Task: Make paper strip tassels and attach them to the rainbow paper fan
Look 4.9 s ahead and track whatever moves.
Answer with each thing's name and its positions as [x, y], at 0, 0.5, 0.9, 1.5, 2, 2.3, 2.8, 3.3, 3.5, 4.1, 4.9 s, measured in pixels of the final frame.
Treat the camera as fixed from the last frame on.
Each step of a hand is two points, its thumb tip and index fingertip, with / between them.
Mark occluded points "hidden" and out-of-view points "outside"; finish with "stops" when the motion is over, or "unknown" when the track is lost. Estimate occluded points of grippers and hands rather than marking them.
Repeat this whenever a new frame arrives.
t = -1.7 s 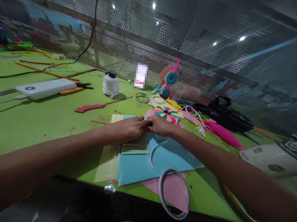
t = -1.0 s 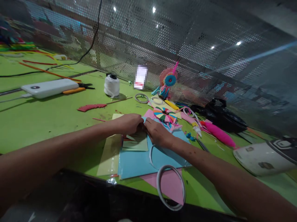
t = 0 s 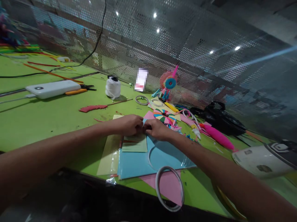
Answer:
right hand: [147, 132]/[143, 132] [147, 132]/[143, 132] [146, 132]/[144, 133] [148, 133]/[144, 133] [145, 132]/[144, 135] [146, 133]/[146, 137] [147, 133]/[144, 134] [146, 134]/[145, 134] [146, 136]/[144, 135] [147, 134]/[145, 136] [149, 138]/[145, 136]

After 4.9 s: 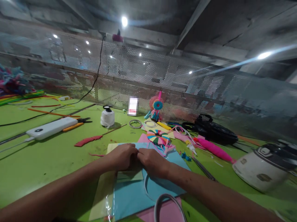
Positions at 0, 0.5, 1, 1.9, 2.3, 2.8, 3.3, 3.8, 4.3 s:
left hand: [131, 157]/[133, 160] [130, 158]/[133, 161] [136, 158]/[136, 161] [133, 159]/[132, 161] [136, 160]/[135, 162] [133, 159]/[133, 161] [138, 161]/[136, 165] [139, 163]/[137, 165] [133, 162]/[134, 161]

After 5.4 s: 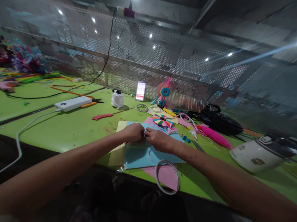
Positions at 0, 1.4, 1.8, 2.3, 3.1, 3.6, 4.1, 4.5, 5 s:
fringed multicolor paper tassel: [136, 144] [136, 143] [136, 144] [138, 144] [139, 144] stops

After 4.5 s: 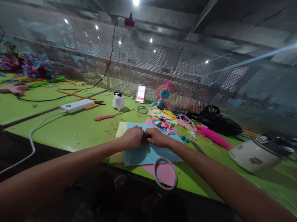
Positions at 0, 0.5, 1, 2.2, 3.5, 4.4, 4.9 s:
pink string: [112, 134] [111, 135] [113, 137] [106, 135] [106, 135] [110, 138] [109, 138]

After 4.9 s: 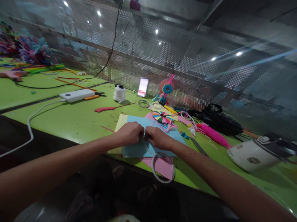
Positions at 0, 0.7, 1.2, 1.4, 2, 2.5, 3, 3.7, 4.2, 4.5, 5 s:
fringed multicolor paper tassel: [142, 138] [142, 138] [142, 138] [140, 137] [134, 137] [136, 138] [135, 137] [148, 126] stops
pink string: [109, 129] [111, 131] [109, 131] [148, 130] [148, 129] [148, 127] [148, 125] [132, 132] [159, 120] stops
left hand: [137, 136]/[141, 137] [139, 137]/[140, 139] [139, 137]/[140, 138] [140, 135]/[142, 136] [143, 134]/[141, 135] [144, 133]/[141, 135] [145, 131]/[140, 134] [158, 118]/[154, 123] [159, 118]/[155, 122] stops
right hand: [149, 138]/[146, 139] [147, 138]/[146, 139] [149, 136]/[146, 136] [147, 137]/[146, 135] [152, 142]/[149, 133] [154, 143]/[151, 142] [155, 149]/[151, 149] [162, 118]/[155, 126] [160, 122]/[157, 126] [161, 123]/[159, 128] [165, 120]/[161, 125]

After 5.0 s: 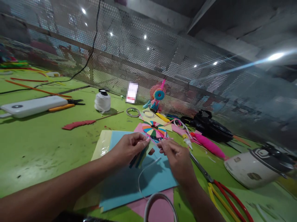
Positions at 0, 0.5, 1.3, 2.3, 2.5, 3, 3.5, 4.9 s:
fringed multicolor paper tassel: [141, 155] [143, 155] [134, 148] [129, 136] [128, 135] [121, 133] [122, 139] [131, 154]
pink string: [155, 141] [154, 142] [160, 148] [157, 140] [128, 159] [127, 162] [123, 169] [153, 149]
rainbow paper fan: [155, 130] [155, 130] [155, 130] [155, 130] [151, 129] [157, 124] [156, 128] [163, 131]
left hand: [154, 139]/[149, 145] [155, 143]/[149, 148] [148, 137]/[144, 140] [134, 123]/[136, 121] [132, 123]/[134, 120] [126, 120]/[128, 117] [131, 126]/[132, 127] [142, 144]/[139, 148]
right hand: [161, 141]/[156, 148] [154, 146]/[149, 152] [180, 140]/[177, 143] unknown

